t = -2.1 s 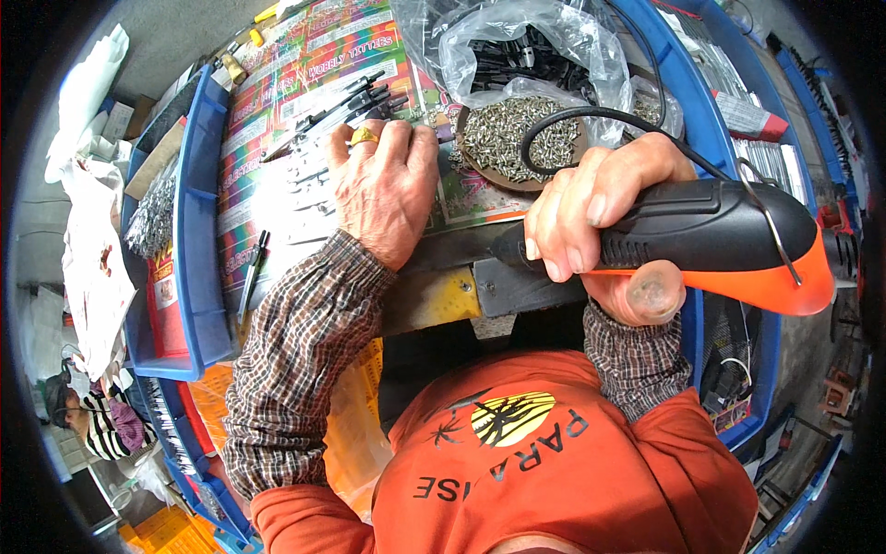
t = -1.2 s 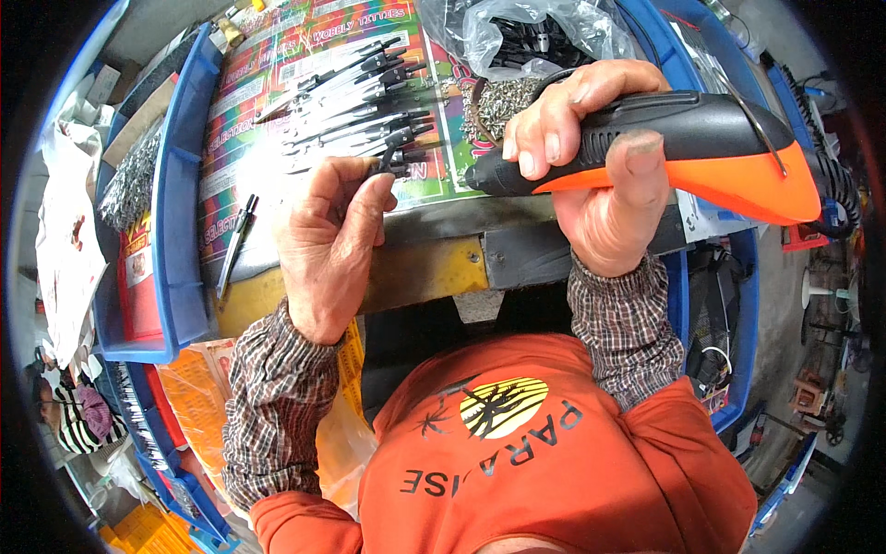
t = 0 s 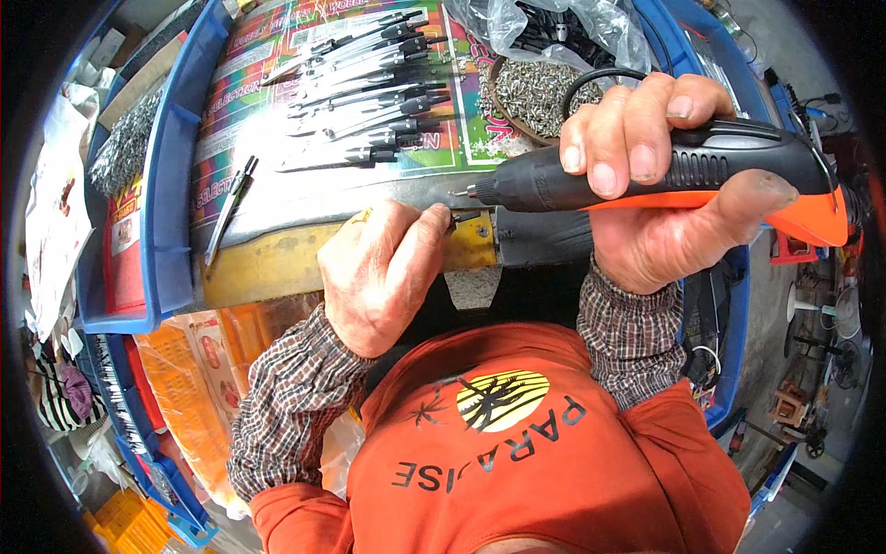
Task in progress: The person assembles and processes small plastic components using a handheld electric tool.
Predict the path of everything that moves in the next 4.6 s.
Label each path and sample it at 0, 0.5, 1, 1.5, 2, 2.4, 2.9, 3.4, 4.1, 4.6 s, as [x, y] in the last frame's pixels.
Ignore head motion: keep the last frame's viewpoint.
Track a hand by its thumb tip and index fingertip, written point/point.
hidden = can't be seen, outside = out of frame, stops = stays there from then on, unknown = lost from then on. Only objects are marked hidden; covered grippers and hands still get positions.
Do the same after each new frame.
black and orange electric screwdriver: [664, 173] [650, 169] [649, 166] [649, 132] [636, 118] [638, 154] [647, 175] stops
silver drawing compass with black head: [448, 222] [439, 219] [443, 217] [454, 225] [456, 234] [436, 227] [427, 224] [435, 217] stops
left hand: [421, 242]/[438, 214] [428, 232]/[428, 219] [419, 229]/[438, 199] [426, 237]/[444, 215] [428, 256]/[438, 221] [419, 235]/[421, 224] [415, 233]/[416, 213] [409, 230]/[421, 208] [405, 233]/[419, 213] [407, 226]/[416, 203]
right hand: [792, 241]/[686, 105] [799, 269]/[673, 125] [787, 265]/[686, 127] [756, 171]/[616, 67] [705, 122]/[581, 43] [789, 216]/[662, 82] [794, 260]/[680, 107] [794, 249]/[691, 112] [792, 232]/[680, 99] [791, 233]/[684, 105]

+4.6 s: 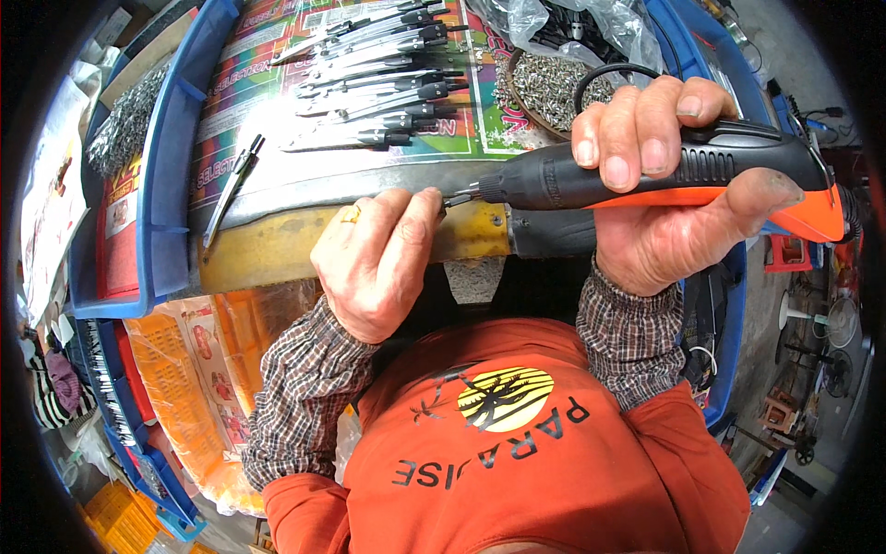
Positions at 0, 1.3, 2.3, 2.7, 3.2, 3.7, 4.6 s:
black and orange electric screwdriver: [670, 170] [591, 231] [556, 235] [501, 257] [447, 274] [541, 246] [493, 278]
silver drawing compass with black head: [444, 206] [406, 290] [412, 257] [414, 259] [423, 256] stops
left hand: [417, 215]/[429, 191] [417, 265]/[425, 252] [424, 254]/[427, 252] [425, 258]/[429, 256] [437, 257]/[442, 258] stops
right hand: [795, 236]/[708, 111] [766, 386]/[587, 148] [736, 395]/[547, 179] [703, 456]/[459, 225] [674, 503]/[384, 256] [763, 399]/[453, 173] [716, 482]/[406, 266]

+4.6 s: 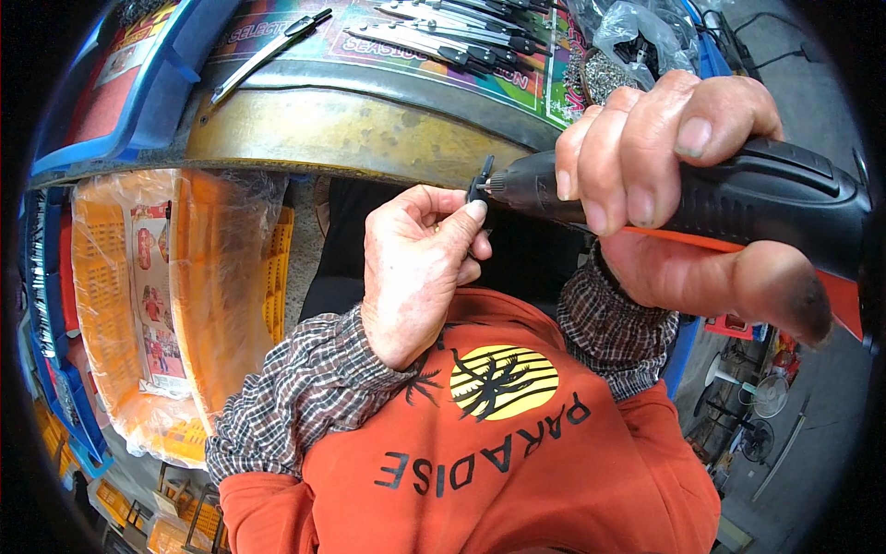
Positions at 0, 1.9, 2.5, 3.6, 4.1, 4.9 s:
black and orange electric screwdriver: [692, 202] [732, 229] [753, 212] [749, 176] [741, 160] [744, 201]
silver drawing compass with black head: [476, 197] [463, 214] [321, 26] [335, 31] stops
silver drawing compass with black head: [421, 47] [421, 47] [421, 47] [555, 80] [626, 76] [680, 150]
left hand: [481, 204]/[477, 206] [453, 214]/[456, 194] [282, 61]/[301, 42] [442, 94]/[458, 78] [474, 94]/[495, 71] [539, 139]/[550, 127]
right hand: [785, 394]/[708, 155] [779, 351]/[730, 161] [783, 287]/[702, 140] [752, 167]/[724, 117] [741, 141]/[721, 104] [785, 242]/[749, 157]

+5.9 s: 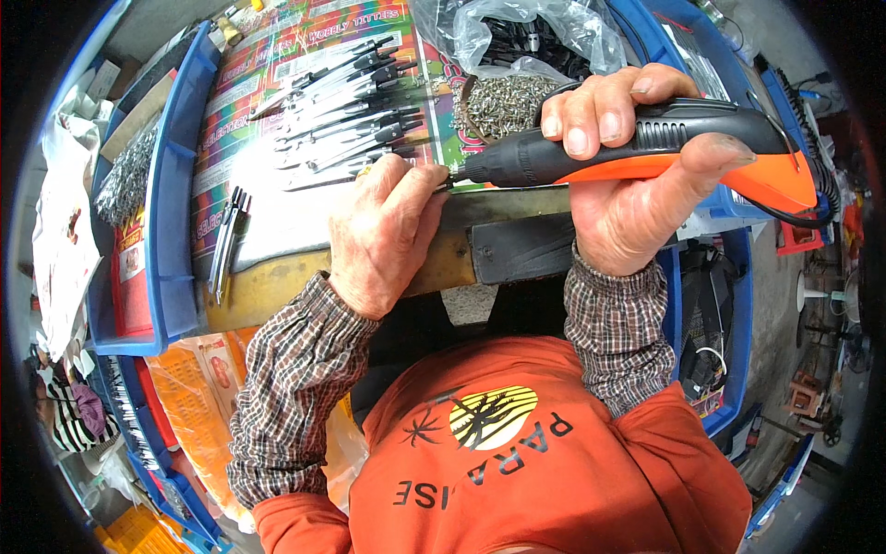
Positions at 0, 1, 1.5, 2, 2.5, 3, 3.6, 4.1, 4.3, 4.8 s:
black and orange electric screwdriver: [651, 147] [648, 142] [646, 148] [641, 150] [644, 157] [640, 159] [635, 161] [637, 155] [638, 157] [626, 193]
silver drawing compass with black head: [443, 183] [442, 200] [443, 207] [441, 211] [443, 211] [437, 212] [441, 207] [442, 203] [435, 201] [385, 246]
left hand: [432, 196]/[441, 172] [424, 212]/[430, 195] [423, 219]/[433, 201] [420, 226]/[433, 205] [421, 229]/[434, 208] [419, 226]/[419, 215] [418, 225]/[430, 196] [418, 223]/[433, 192] [411, 216]/[422, 191] [389, 260]/[384, 246]
right hand: [759, 189]/[647, 93] [693, 147]/[606, 83] [751, 178]/[632, 87] [762, 198]/[638, 96] [773, 217]/[658, 96] unknown

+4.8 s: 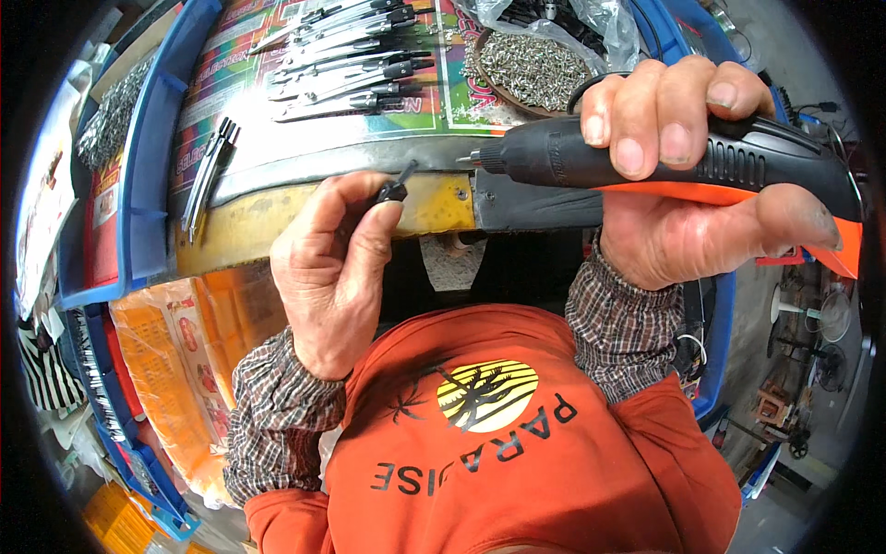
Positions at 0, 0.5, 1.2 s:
black and orange electric screwdriver: [678, 163] [636, 181] [592, 175]
silver drawing compass with black head: [385, 198] [389, 265] [401, 269]
left hand: [390, 212]/[387, 196] [390, 256]/[394, 234] [399, 243]/[410, 234]
right hand: [806, 300]/[760, 135] [789, 343]/[656, 120] [764, 347]/[581, 91]

